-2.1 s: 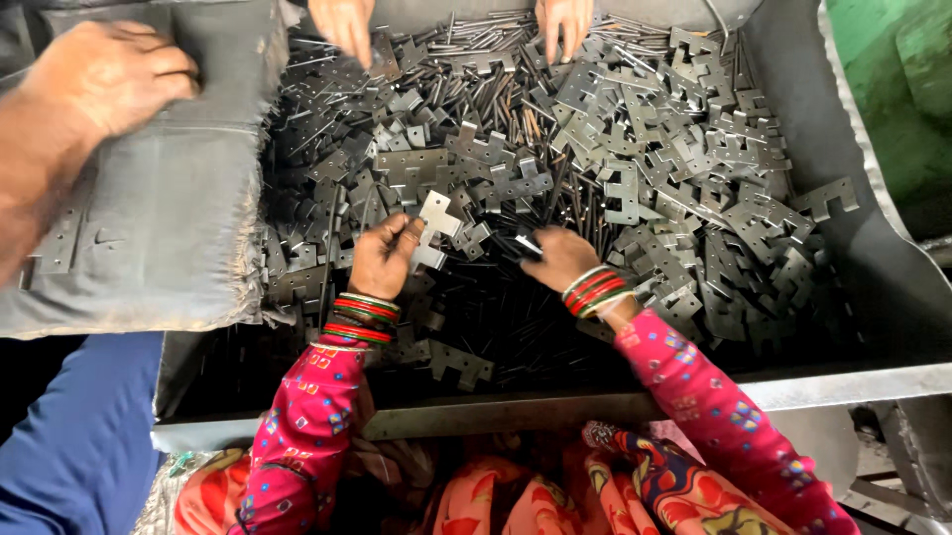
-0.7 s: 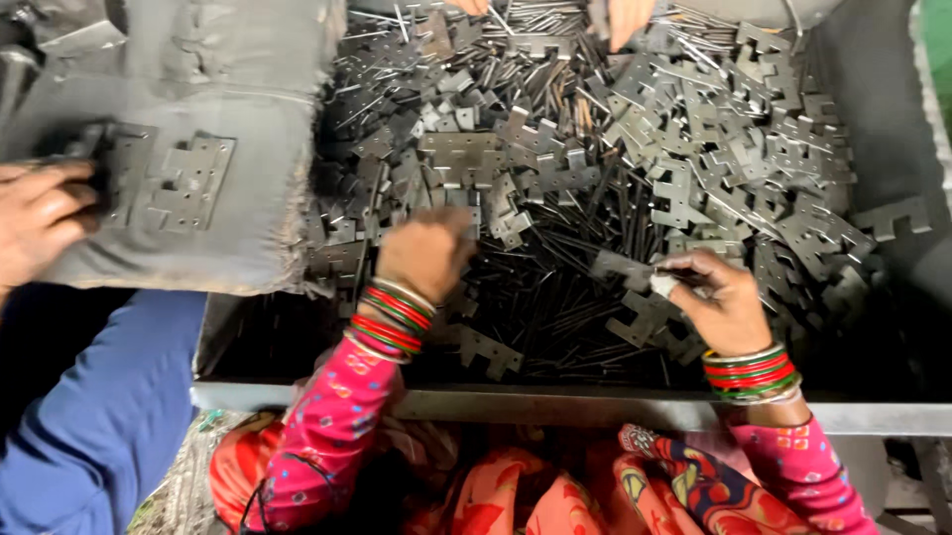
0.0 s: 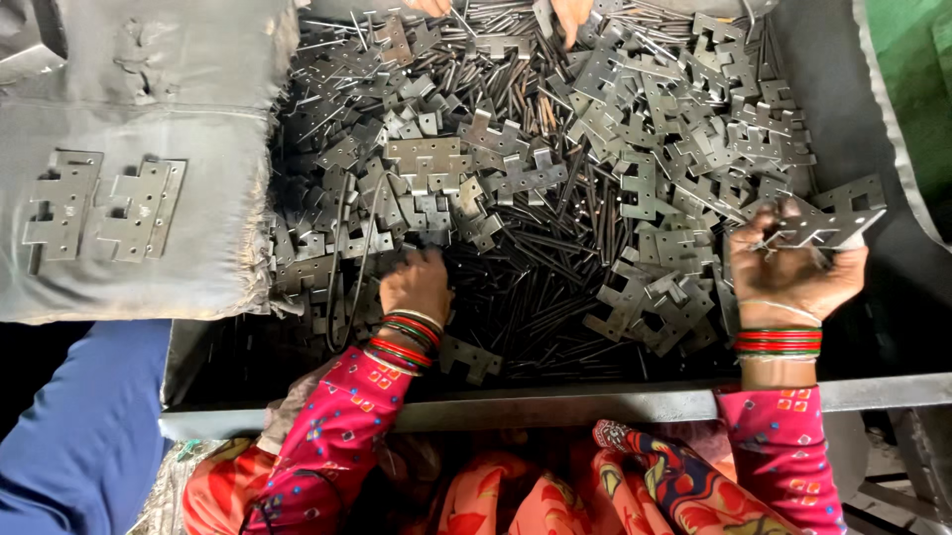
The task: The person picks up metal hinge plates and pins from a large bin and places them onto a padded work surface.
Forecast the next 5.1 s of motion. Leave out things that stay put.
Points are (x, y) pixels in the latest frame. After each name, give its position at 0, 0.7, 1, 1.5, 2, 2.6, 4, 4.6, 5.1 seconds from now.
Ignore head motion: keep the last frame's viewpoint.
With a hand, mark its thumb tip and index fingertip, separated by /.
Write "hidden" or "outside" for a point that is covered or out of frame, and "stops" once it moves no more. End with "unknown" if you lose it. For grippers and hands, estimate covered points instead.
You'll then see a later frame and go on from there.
notched steel hinge plate: (815, 226) (757, 228) (606, 239) (578, 229) (518, 267) (143, 166) (129, 221) stops
notched steel hinge plate: hidden (487, 250) (462, 220) (461, 223) (500, 267) (140, 169) (116, 220) stops
notched steel hinge plate: hidden hidden hidden hidden hidden hidden (432, 255) (510, 295) (296, 172)
notched steel hinge plate: hidden hidden hidden hidden hidden hidden (571, 257) (527, 286) (297, 170)
left hand: (450, 294)/(430, 262) (450, 247)/(449, 208) (436, 262)/(453, 212) (439, 269)/(458, 214) (495, 293)/(496, 260) (146, 228)/(133, 178) (439, 239)/(436, 218) (534, 321)/(505, 268) (306, 220)/(299, 183)
right hand: (850, 225)/(800, 214) (792, 229)/(772, 208) (598, 227)/(587, 222) (570, 233)/(567, 224) (521, 300)/(517, 273) (620, 284)/(629, 263) (570, 259)/(582, 247) (538, 278)/(528, 265) (658, 264)/(697, 260)

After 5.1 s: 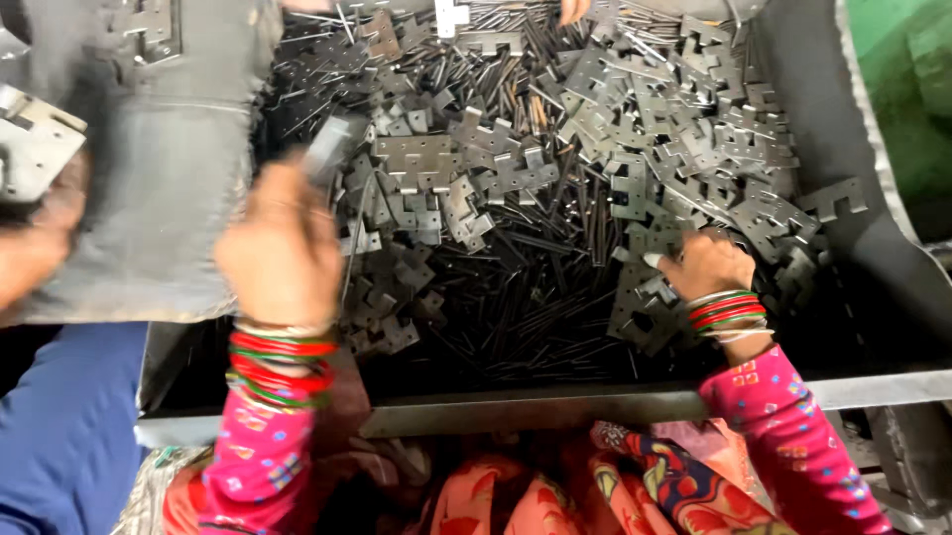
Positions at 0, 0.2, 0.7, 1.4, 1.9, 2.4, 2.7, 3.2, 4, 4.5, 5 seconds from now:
notched steel hinge plate: (333, 149) (146, 145) (147, 193) (147, 193) (147, 193) (147, 193) (147, 193) hidden hidden hidden hidden
notched steel hinge plate: (339, 146) (151, 140) (166, 185) (166, 185) (166, 185) (166, 185) (166, 185) hidden hidden hidden hidden
notched steel hinge plate: hidden hidden (669, 235) (515, 252) (626, 249) (497, 246) (305, 155) (79, 186) (79, 186) hidden hidden
notched steel hinge plate: hidden hidden hidden (469, 284) (444, 227) (490, 245) (302, 159) (66, 188) (66, 188) hidden hidden
notched steel hinge plate: hidden hidden hidden hidden hidden hidden hidden (613, 263) (455, 332) (533, 287) (465, 273)
notched steel hinge plate: hidden hidden hidden hidden hidden hidden hidden hidden (453, 224) (415, 225) (475, 270)
left hand: (307, 207)/(301, 168) (139, 204)/(132, 172) (415, 321)/(403, 305) (467, 275)/(457, 251) (435, 237)/(449, 207) (476, 274)/(473, 227) (320, 209)/(321, 168) (288, 165)/(251, 145) (425, 227)/(417, 188) (415, 234)/(418, 203) (484, 277)/(479, 238)
right hand: (651, 260)/(689, 256) (646, 263)/(686, 257) (643, 255)/(660, 233) (528, 266)/(537, 250) (621, 213)/(609, 215) (568, 288)/(592, 257) (639, 281)/(655, 258) (637, 279)/(645, 265) (465, 348)/(467, 326) (536, 270)/(510, 275) (555, 305)/(560, 273)

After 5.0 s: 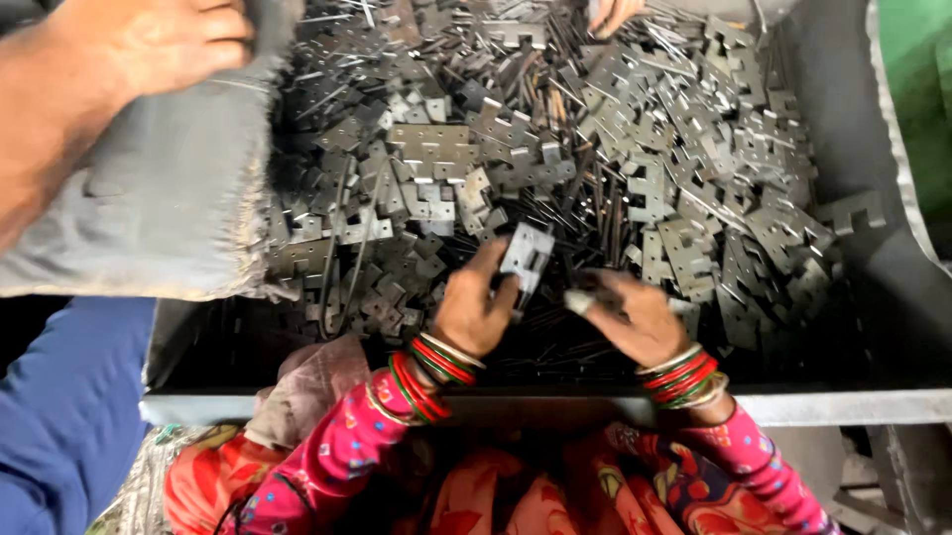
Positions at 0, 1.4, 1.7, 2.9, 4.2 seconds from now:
notched steel hinge plate: (527, 260) (175, 162) (175, 162) hidden hidden
notched steel hinge plate: (519, 262) (140, 164) (140, 164) hidden hidden
notched steel hinge plate: hidden (629, 248) (571, 248) (534, 248) (201, 165)
notched steel hinge plate: hidden (455, 271) (504, 278) (521, 247) (184, 168)
left hand: (514, 273)/(512, 233) (434, 269)/(425, 245) (500, 278)/(492, 268) (487, 249)/(493, 212) (501, 275)/(507, 258)
right hand: (580, 307)/(585, 275) (599, 258)/(603, 251) (585, 268)/(586, 247) (661, 258)/(695, 255) (593, 271)/(606, 263)

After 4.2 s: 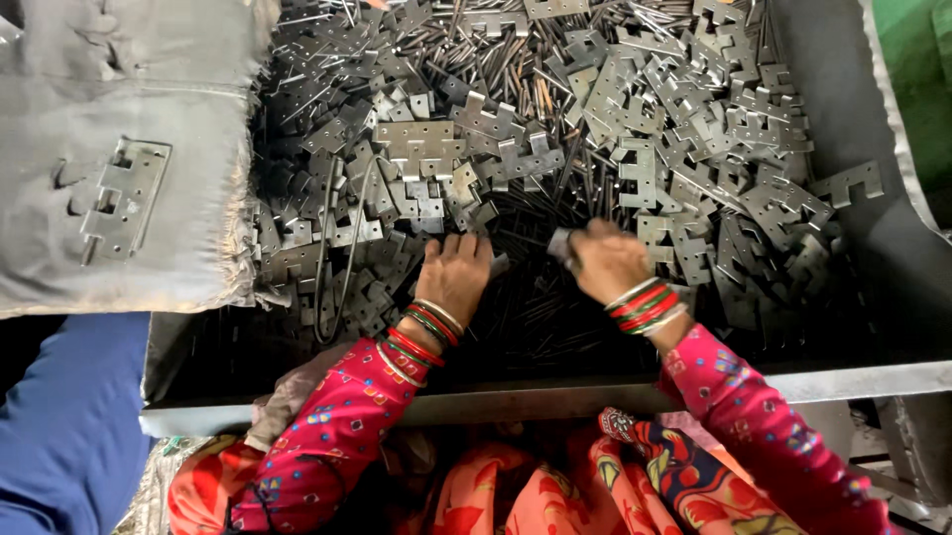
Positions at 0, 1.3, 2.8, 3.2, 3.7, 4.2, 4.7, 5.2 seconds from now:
notched steel hinge plate: (564, 245) (604, 254) (118, 193) (118, 193) (118, 193) hidden hidden hidden
notched steel hinge plate: (494, 265) (467, 214) (101, 194) (101, 194) (101, 194) hidden hidden hidden
notched steel hinge plate: hidden hidden (624, 242) (535, 308) (547, 315) (600, 263) (572, 272) (454, 185)
notched steel hinge plate: hidden hidden hidden hidden (439, 277) (451, 260) (507, 258) (447, 188)
left hand: (476, 265)/(480, 247) (467, 242)/(462, 209) (440, 310)/(439, 268) (439, 288)/(450, 271) (442, 308)/(439, 282) (426, 246)/(426, 222) (530, 292)/(519, 255) (428, 235)/(430, 187)
right hand: (568, 253)/(581, 244) (589, 233)/(567, 222) (597, 269)/(595, 251) (557, 316)/(550, 297) (555, 340)/(559, 313) (575, 291)/(576, 280) (579, 250)/(559, 244) (618, 244)/(634, 217)

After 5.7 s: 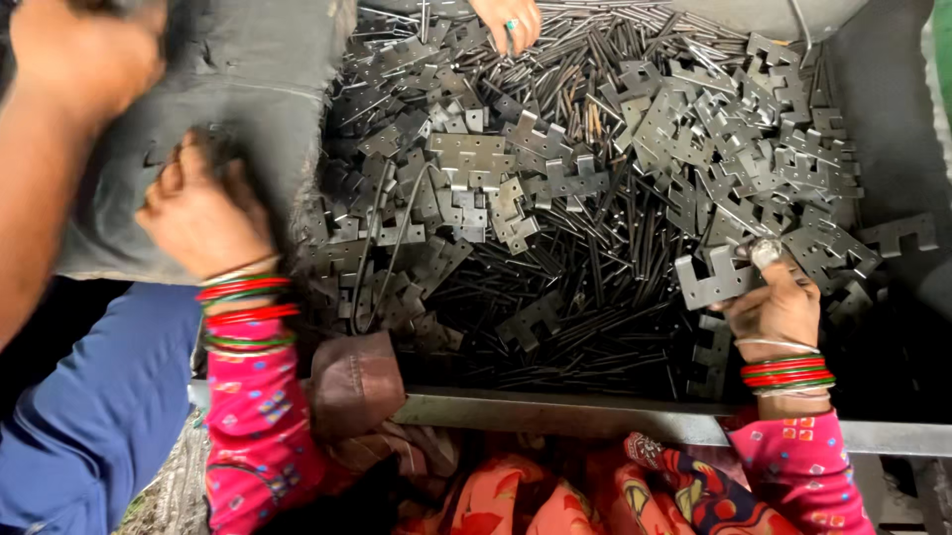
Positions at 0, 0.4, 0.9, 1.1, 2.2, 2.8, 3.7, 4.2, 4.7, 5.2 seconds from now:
notched steel hinge plate: (216, 149) (186, 155) (186, 155) hidden hidden hidden hidden hidden hidden hidden
notched steel hinge plate: (208, 152) (172, 157) (172, 157) hidden hidden hidden hidden hidden hidden hidden
notched steel hinge plate: (717, 276) (775, 272) (549, 333) (547, 332) (574, 284) (202, 169) (165, 190) stops
notched steel hinge plate: (530, 322) (533, 311) (536, 299) (541, 296) (552, 276) (196, 174) (144, 200) stops
notched steel hinge plate: hidden hidden hidden hidden hidden hidden (589, 310) (580, 327) (576, 340) (660, 279)
notched steel hinge plate: hidden hidden hidden hidden hidden hidden hidden (504, 297) (527, 327) (533, 270)
left hand: (234, 167)/(187, 131) (538, 295)/(524, 273) (516, 318)/(513, 289) (516, 301)/(520, 286) (525, 296)/(525, 267) (192, 189)/(172, 162) (425, 257)/(423, 251) (488, 298)/(475, 284) (508, 332)/(504, 318) (509, 272)/(514, 258)
right hand: (772, 251)/(754, 252) (831, 242)/(787, 244) (563, 337)/(551, 322) (569, 340)/(556, 323) (578, 310)/(580, 276) (691, 278)/(726, 275) (593, 319)/(595, 301) (598, 351)/(587, 318) (597, 356)/(587, 336) (621, 305)/(622, 292)

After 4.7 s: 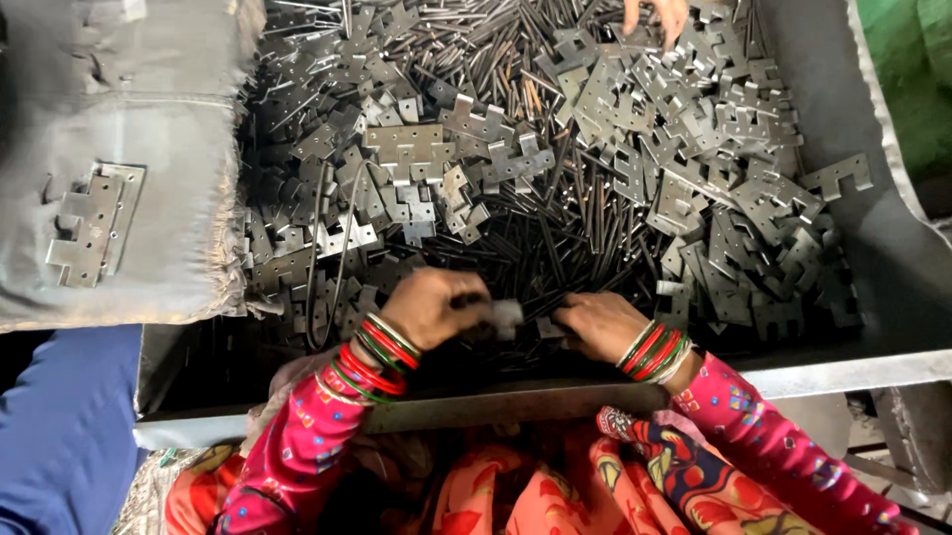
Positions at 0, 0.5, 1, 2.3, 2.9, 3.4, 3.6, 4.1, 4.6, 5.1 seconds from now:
notched steel hinge plate: (552, 327) (619, 258) (663, 246) (544, 257) (9, 106) (42, 200) (42, 200) hidden hidden hidden
notched steel hinge plate: (498, 318) (489, 260) (502, 292) (527, 246) outside (29, 200) (29, 200) hidden hidden hidden
notched steel hinge plate: hidden hidden hidden hidden hidden (627, 248) (604, 256) (663, 232) (538, 245) (573, 268)
notched steel hinge plate: hidden hidden hidden hidden (491, 307) (491, 307) (491, 307) (514, 295) (485, 254) (479, 255)
left hand: (484, 326)/(479, 312) (473, 265)/(477, 251) (473, 272)/(472, 256) (499, 279)/(502, 250) (30, 171)/(12, 142) (341, 184)/(338, 161) (491, 294)/(491, 267) (494, 299)/(491, 292) (469, 259)/(465, 254) (471, 256)/(476, 245)
right hand: (577, 342)/(565, 323) (590, 288)/(590, 275) (635, 244)/(636, 238) (541, 296)/(538, 254) (657, 230)/(672, 201) (618, 258)/(623, 233) (651, 246)/(651, 225) (662, 223)/(638, 215) (539, 265)/(554, 251) (567, 254)/(538, 252)

